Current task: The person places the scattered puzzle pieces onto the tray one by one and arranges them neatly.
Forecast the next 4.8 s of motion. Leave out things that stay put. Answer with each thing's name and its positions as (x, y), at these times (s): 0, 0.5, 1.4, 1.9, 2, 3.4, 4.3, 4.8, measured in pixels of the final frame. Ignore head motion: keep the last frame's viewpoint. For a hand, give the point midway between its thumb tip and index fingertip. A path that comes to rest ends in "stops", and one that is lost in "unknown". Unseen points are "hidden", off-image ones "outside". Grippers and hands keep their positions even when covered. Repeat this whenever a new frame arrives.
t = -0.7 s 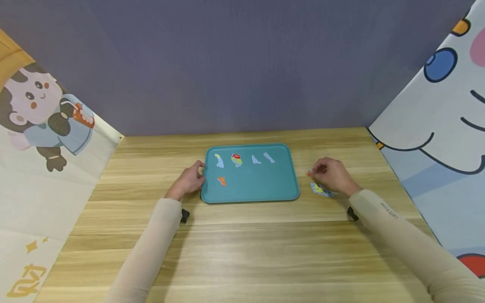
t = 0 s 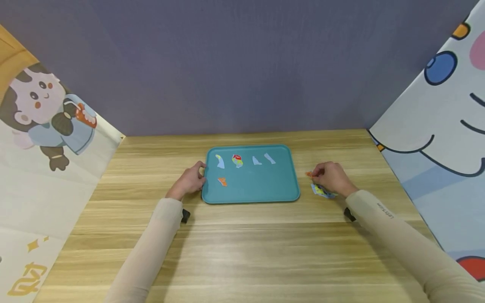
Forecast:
orange puzzle piece: (310, 174) (302, 163) (253, 166) (236, 180) (234, 182) (240, 179) stops
right hand: (316, 178) (305, 167) (256, 171) (239, 184) (237, 184) (252, 173) (310, 177) (321, 196)

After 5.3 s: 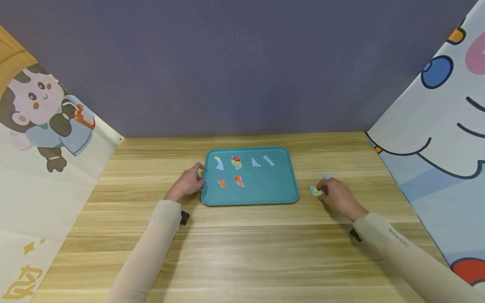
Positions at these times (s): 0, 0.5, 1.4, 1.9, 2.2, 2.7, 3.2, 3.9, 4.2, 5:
large blue and yellow puzzle piece: (318, 192) (318, 184) (284, 174) (261, 177) (254, 176) (253, 177) (257, 180) stops
right hand: (322, 194) (321, 188) (285, 177) (262, 180) (256, 180) (256, 180) (270, 170) (297, 167) (316, 169) (328, 183)

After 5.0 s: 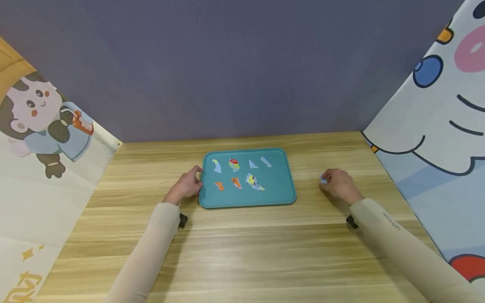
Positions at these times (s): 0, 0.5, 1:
small light blue puzzle piece: (324, 180) (321, 177) (305, 165)
right hand: (325, 183) (323, 179) (307, 169)

